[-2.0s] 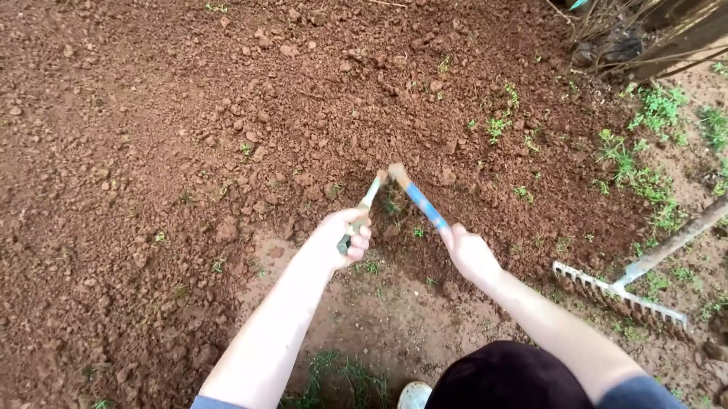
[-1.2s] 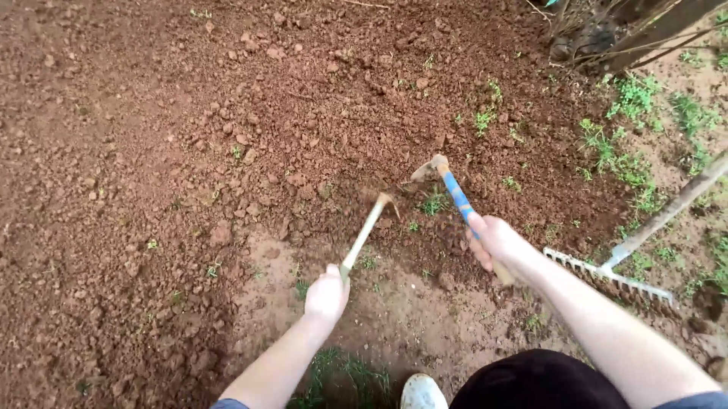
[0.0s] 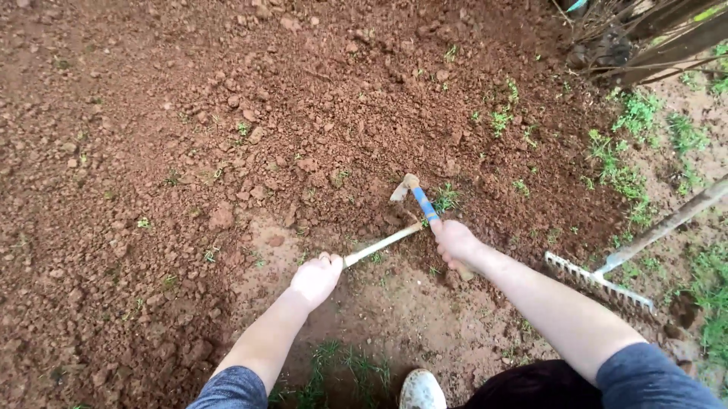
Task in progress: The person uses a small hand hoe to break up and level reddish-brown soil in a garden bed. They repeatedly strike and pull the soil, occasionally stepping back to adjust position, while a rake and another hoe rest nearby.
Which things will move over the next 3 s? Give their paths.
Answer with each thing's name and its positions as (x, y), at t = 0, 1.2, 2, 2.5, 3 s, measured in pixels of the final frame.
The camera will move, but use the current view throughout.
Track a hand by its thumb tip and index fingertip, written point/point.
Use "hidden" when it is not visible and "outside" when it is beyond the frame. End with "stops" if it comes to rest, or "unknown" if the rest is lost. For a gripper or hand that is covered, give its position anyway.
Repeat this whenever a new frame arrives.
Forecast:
pronged hand hoe with pale green handle: (373, 248) (385, 238) (391, 239) (377, 213) (344, 172)
small hoe with blue handle: (433, 219) (459, 227) (444, 234) (493, 219) (514, 318)
left hand: (335, 269)/(331, 259) (363, 241)/(364, 238) (368, 246)/(370, 236) (361, 242)/(343, 242) (335, 207)/(322, 217)
right hand: (435, 219)/(438, 243) (468, 254)/(486, 255) (450, 254)/(467, 259) (497, 217)/(492, 241) (517, 324)/(518, 327)

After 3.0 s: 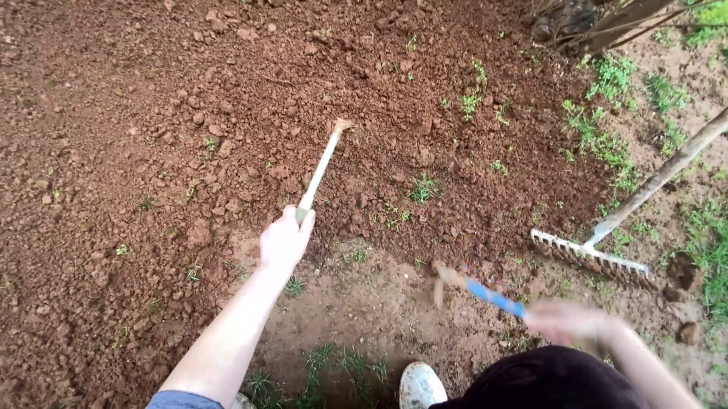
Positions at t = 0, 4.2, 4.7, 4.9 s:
small hoe with blue handle: (500, 302) (481, 323) stops
right hand: (501, 308)/(508, 310) (403, 195)/(401, 186) unknown

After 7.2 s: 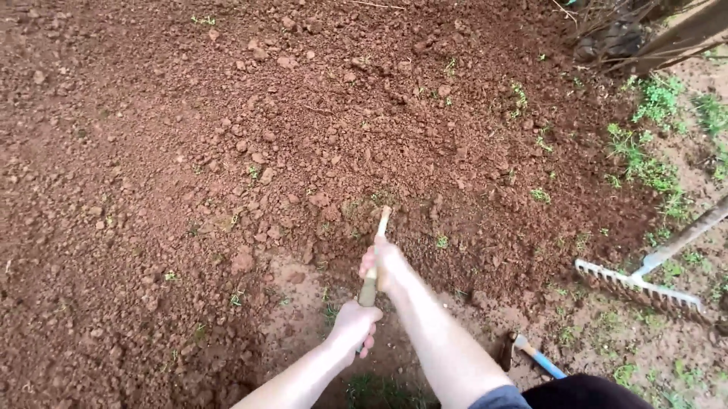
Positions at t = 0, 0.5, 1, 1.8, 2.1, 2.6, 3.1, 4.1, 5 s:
pronged hand hoe with pale green handle: (373, 270) (400, 266) (431, 257) (453, 233) (401, 255) (403, 234) (300, 246) (361, 234) (316, 261)
left hand: (377, 316)/(372, 314) (403, 322)/(394, 317) (444, 306)/(431, 318) (437, 295)/(425, 274) (382, 271)/(394, 277) (375, 265)/(393, 259) (300, 287)/(302, 280) (352, 291)/(352, 278) (307, 321)/(308, 317)
right hand: (378, 234)/(371, 246) (419, 198)/(411, 223) (441, 177)/(440, 206) (460, 232)/(438, 251) (407, 247)/(399, 260) (404, 259)/(414, 225) (311, 224)/(297, 243) (355, 226)/(349, 246) (322, 250)/(318, 267)

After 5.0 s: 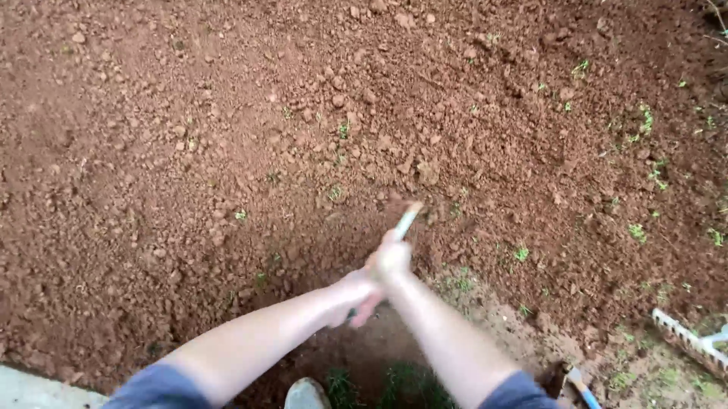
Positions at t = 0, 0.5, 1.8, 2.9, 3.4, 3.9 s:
pronged hand hoe with pale green handle: (392, 241) (418, 239) (377, 220) (456, 244) (466, 266) (467, 280)
left hand: (378, 299)/(378, 295) (392, 304)/(391, 286) (373, 267)/(367, 229) (415, 398)/(397, 390) (410, 331)/(393, 339) (408, 314)/(388, 319)
right hand: (396, 231)/(387, 246) (417, 235)/(409, 242) (377, 222)/(373, 227) (430, 239)/(442, 250) (471, 255)/(461, 269) (473, 274)/(463, 276)

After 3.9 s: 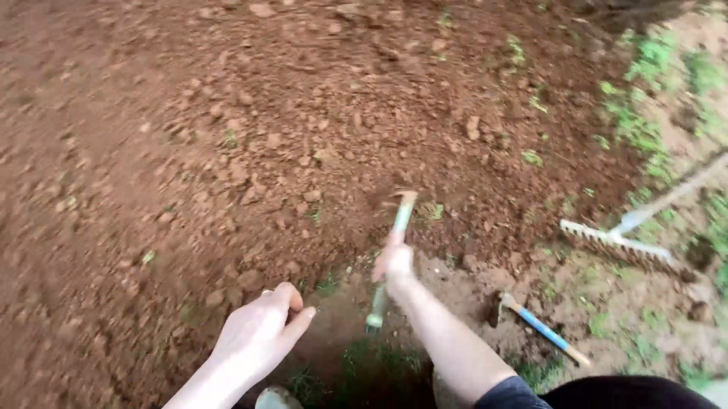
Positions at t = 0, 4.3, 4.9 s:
pronged hand hoe with pale green handle: (392, 252) (361, 322) (318, 349)
left hand: (309, 313)/(292, 324) outside outside
right hand: (396, 244)/(388, 250) (400, 323)/(371, 320) (343, 370)/(329, 350)

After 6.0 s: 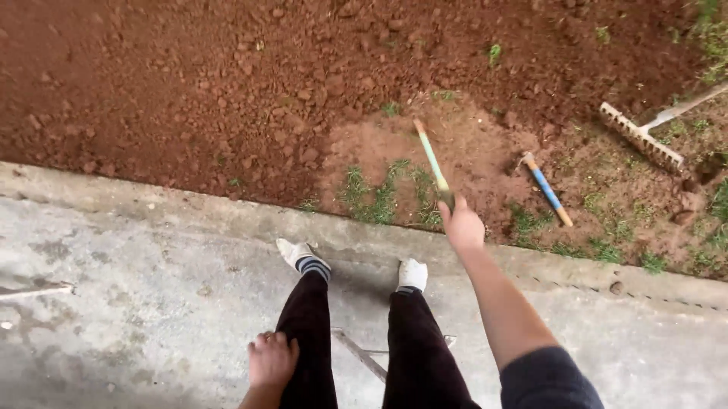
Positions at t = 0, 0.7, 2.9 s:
pronged hand hoe with pale green handle: (436, 170) (454, 265) (228, 199)
left hand: (295, 341)/(280, 341) (320, 305)/(315, 302) (267, 239)/(252, 249)
right hand: (443, 203)/(457, 196) (420, 314)/(419, 300) outside

